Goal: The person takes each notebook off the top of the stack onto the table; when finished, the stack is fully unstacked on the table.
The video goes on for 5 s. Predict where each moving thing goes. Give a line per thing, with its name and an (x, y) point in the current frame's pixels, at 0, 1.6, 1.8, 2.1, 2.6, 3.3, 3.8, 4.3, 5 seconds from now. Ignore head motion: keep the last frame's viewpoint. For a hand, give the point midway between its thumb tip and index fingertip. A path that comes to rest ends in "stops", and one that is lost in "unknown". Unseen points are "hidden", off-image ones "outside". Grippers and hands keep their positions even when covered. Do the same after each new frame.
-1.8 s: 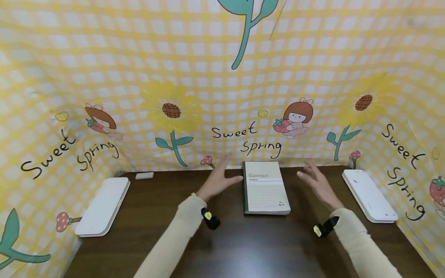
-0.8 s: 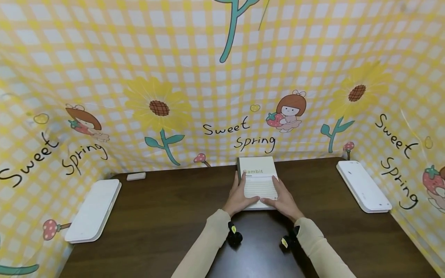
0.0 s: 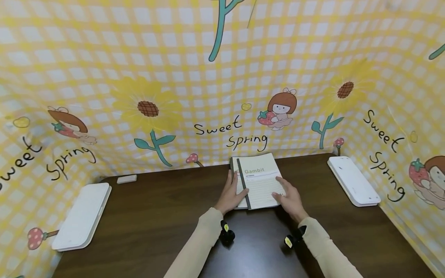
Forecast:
beige Gambit notebook: (261, 181) (297, 179) stops
beige Gambit notebook: (238, 181) (238, 181) (238, 181) (238, 181) (238, 181) (255, 176) (251, 176) (212, 175) (206, 186)
left hand: (234, 178) (234, 178) (234, 178) (234, 179) (234, 178) (237, 174) (233, 173) (197, 172) (189, 184)
right hand: (266, 184) (302, 183) (289, 175) (260, 178) (255, 182) unknown

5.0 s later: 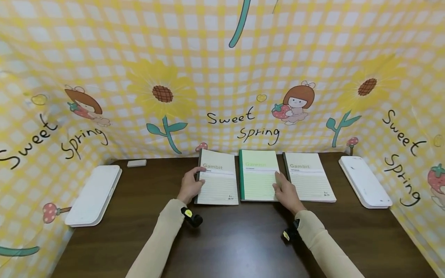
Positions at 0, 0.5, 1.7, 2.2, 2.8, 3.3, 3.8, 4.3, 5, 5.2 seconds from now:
green Gambit notebook: (259, 175) (259, 175) (259, 175) (259, 175) (260, 174) (260, 174) (261, 172) (260, 171) (198, 169) (170, 173)
left hand: (198, 174) (198, 177) (244, 174) (245, 174) (245, 175) (246, 173) (245, 168) (243, 168) (180, 166) (155, 170)

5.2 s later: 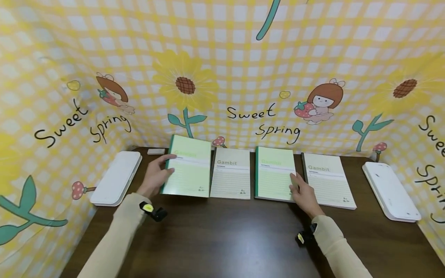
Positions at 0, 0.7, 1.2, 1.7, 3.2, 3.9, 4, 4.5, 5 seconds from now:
green Gambit notebook: (275, 174) (275, 174) (275, 174) (275, 174) (277, 169) (211, 185) (196, 199) (165, 241) (169, 238)
left hand: (171, 161) (168, 169) (206, 159) (261, 173) (259, 164) (191, 181) (177, 194) (146, 235) (147, 235)

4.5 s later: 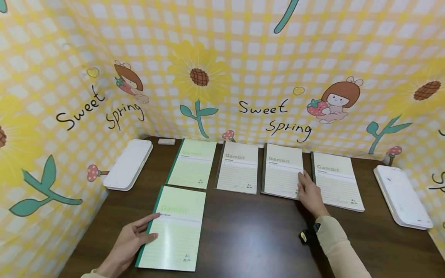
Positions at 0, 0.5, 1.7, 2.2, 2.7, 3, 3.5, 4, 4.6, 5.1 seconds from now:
beige Gambit notebook: (283, 171) (283, 171) (283, 171) (283, 171) (284, 168) (284, 168) (280, 165) (243, 188) (230, 232) (230, 234)
left hand: (154, 221) (156, 221) (267, 164) (267, 167) (266, 162) (265, 160) (258, 155) (224, 179) (211, 222) (211, 228)

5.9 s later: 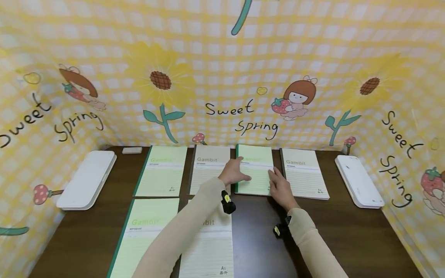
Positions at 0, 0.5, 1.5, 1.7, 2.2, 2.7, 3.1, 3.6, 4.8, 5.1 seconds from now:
green Gambit notebook: (254, 169) (254, 169) (264, 172) (273, 176) (274, 235) (268, 241) stops
beige Gambit notebook: hidden hidden (243, 164) (243, 164) (243, 164) (243, 164) (243, 164) (243, 164) (292, 169) (331, 210)
right hand: (261, 175) (260, 172) (269, 171) (278, 175) (281, 228) (273, 237) (272, 231) (256, 171) (294, 174) (336, 210)

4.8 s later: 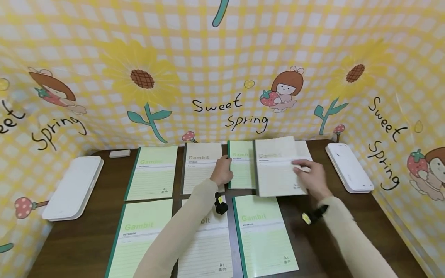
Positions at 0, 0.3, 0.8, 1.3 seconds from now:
beige Gambit notebook: (280, 166) (321, 203) (317, 230) hidden
right hand: (285, 167) (328, 199) (323, 225) unknown

